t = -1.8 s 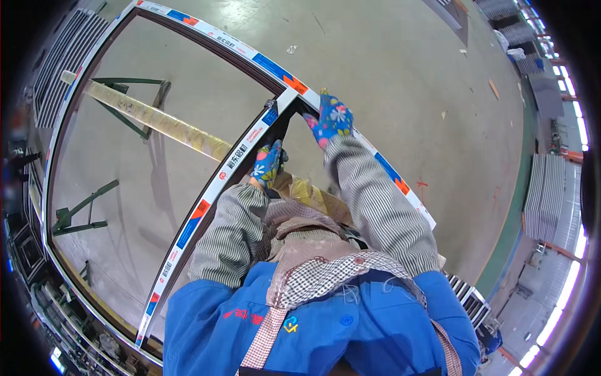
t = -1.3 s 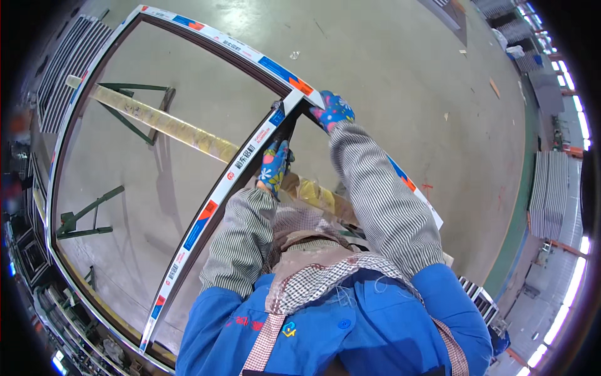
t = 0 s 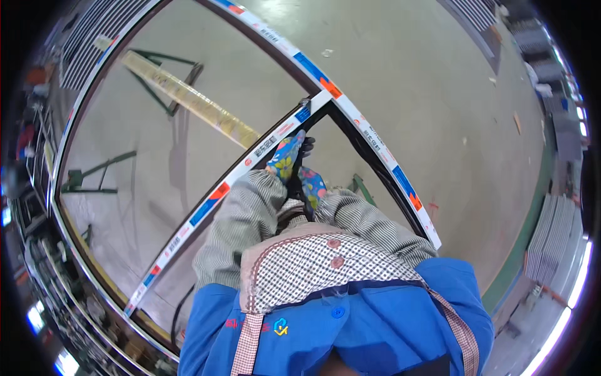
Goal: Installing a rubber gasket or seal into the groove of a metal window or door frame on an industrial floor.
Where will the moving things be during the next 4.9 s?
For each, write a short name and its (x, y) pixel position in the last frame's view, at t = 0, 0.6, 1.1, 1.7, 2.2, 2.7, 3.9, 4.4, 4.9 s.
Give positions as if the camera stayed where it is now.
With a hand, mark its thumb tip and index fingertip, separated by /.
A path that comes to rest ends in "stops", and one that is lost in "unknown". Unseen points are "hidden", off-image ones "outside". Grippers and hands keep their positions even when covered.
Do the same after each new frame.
black rubber gasket: (263, 167) (206, 238) (213, 246) (210, 229) (210, 234) (240, 181) (238, 186) (224, 214) (221, 198)
left hand: (296, 135)/(303, 140) (233, 202)/(224, 198) (229, 202)/(223, 198) (251, 161)/(247, 139) (259, 159)/(254, 145) (283, 142)/(280, 128) (317, 113)/(314, 106) (315, 112)/(311, 100) (260, 203)/(252, 192)
right hand: (306, 198)/(313, 195) (264, 159)/(263, 154) (264, 157)/(263, 152) (274, 152)/(273, 150) (270, 146)/(268, 141) (278, 123)/(278, 119) (301, 99)/(302, 100) (333, 103)/(339, 81) (337, 89)/(342, 78)

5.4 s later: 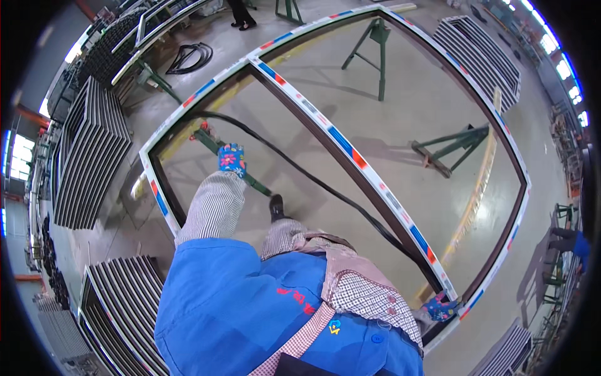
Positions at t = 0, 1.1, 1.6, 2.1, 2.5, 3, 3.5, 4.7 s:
black rubber gasket: (315, 179) (287, 110) (281, 109) (281, 113) (290, 110) (289, 106) (284, 103) (266, 82)
left hand: (245, 164)/(241, 153) (228, 104)/(234, 100) (233, 85)/(237, 85) (236, 91)/(237, 87) (272, 101)/(273, 99) (279, 93)/(284, 95) (277, 95)/(280, 98) (259, 89)/(262, 89)
right hand: (449, 290)/(461, 299) (296, 118)/(304, 102) (281, 115)/(286, 101) (287, 122)/(289, 112) (292, 117)/(296, 106) (291, 108)/(301, 87) (286, 104)/(296, 89) (271, 85)/(280, 73)

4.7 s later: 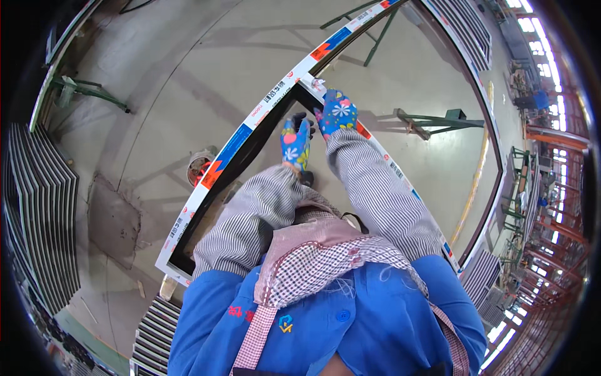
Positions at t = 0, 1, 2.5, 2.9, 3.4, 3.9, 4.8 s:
black rubber gasket: (311, 106) (304, 104) (231, 130) (224, 144) (237, 135) (241, 130) (264, 102)
left hand: (307, 121)/(305, 116) (268, 122)/(275, 116) (241, 149)/(222, 130) (230, 155)/(214, 139) (249, 141)/(233, 111) (257, 130)/(241, 106) (262, 112)/(255, 90)
right hand: (320, 112)/(332, 94) (315, 106)/(326, 91) (257, 132)/(258, 126) (255, 123)/(251, 118) (256, 126)/(252, 122) (268, 110)/(253, 97) (278, 88)/(271, 82)

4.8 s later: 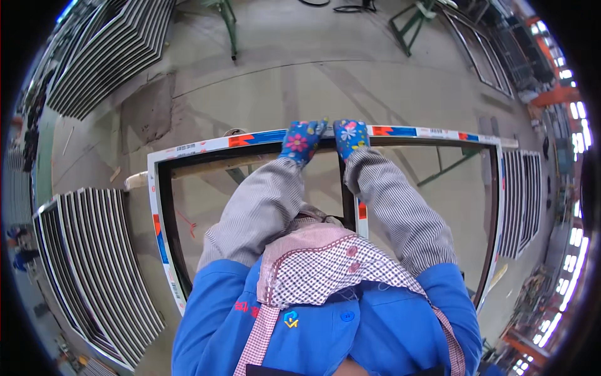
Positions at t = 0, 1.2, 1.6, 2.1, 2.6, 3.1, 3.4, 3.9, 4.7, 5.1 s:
black rubber gasket: (326, 145) (271, 153) (264, 154) (254, 156) (343, 277) (343, 277) (343, 277) (342, 296) (342, 285) (342, 284)
left hand: (314, 139)/(323, 121) (237, 150)/(238, 133) (223, 156)/(224, 134) (215, 154)/(217, 134) (186, 172)/(184, 144) (250, 152)/(266, 124) (332, 225)/(363, 220) (351, 314)/(375, 313) (351, 320)/(364, 317) (348, 321)/(367, 323)
right hand: (338, 134)/(338, 127) (260, 151)/(255, 134) (246, 153)/(239, 136) (238, 145)/(230, 133) (343, 159)/(350, 131) (300, 273)/(307, 270) (324, 311)/(324, 302) (347, 315)/(348, 313) stops

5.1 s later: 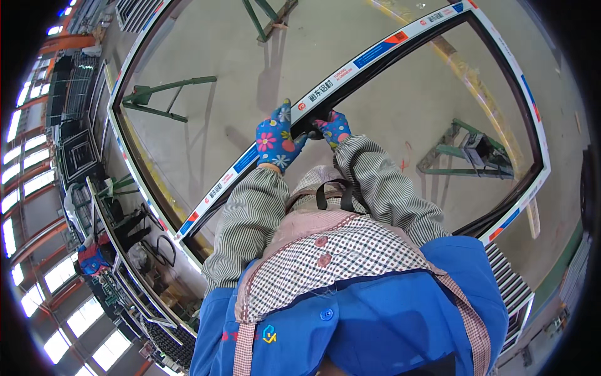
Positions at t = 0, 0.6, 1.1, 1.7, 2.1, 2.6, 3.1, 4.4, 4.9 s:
black rubber gasket: (317, 113) (314, 115) (337, 97) (341, 96) (354, 85) (372, 76) (336, 98) (328, 103) (298, 128)
left hand: (303, 130)/(289, 103) (305, 117)/(296, 96) (320, 104)/(312, 83) (343, 94)/(335, 77) (357, 80)/(346, 60) (377, 68)/(366, 50) (393, 53)/(387, 35) (319, 110)/(309, 83) (277, 141)/(267, 125)
right hand: (313, 119)/(312, 113) (312, 102)/(300, 88) (343, 87)/(335, 75) (350, 76)/(345, 72) (371, 61)/(360, 56) (388, 55)/(378, 48) (410, 58)/(407, 34) (460, 125)/(460, 118) (297, 131)/(274, 110)

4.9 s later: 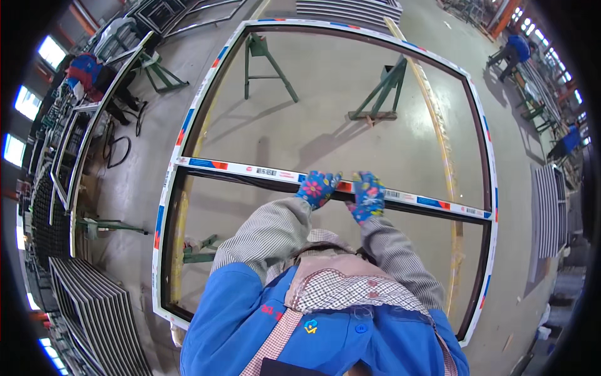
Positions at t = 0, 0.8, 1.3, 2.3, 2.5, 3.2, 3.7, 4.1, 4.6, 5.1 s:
black rubber gasket: (340, 196) (325, 201) (329, 188) (439, 191) (434, 193) (407, 174) (396, 164) (405, 162) (405, 158) (387, 151)
metal window frame with printed tape: (333, 183) (329, 191) (328, 179) (432, 191) (427, 192) (425, 163) stops
red hand tool: hidden hidden hidden (260, 54) (269, 41) (410, 201) (452, 189) (465, 188) (462, 181) (389, 168)
left hand: (328, 191)/(334, 176) (276, 187)/(271, 179) (270, 176)/(265, 165) (267, 63)/(266, 56) (274, 45)/(275, 42) (370, 186)/(390, 188) (403, 162)/(416, 151) (400, 158)/(412, 146) stops
right hand: (350, 199)/(356, 175) (398, 212)/(405, 201) (387, 198)/(394, 188) (392, 205)/(396, 191) (387, 204)/(393, 191) (410, 198)/(402, 193) (451, 189)/(442, 188) (461, 183)/(451, 181) (460, 178)/(453, 172) (383, 172)/(376, 174)

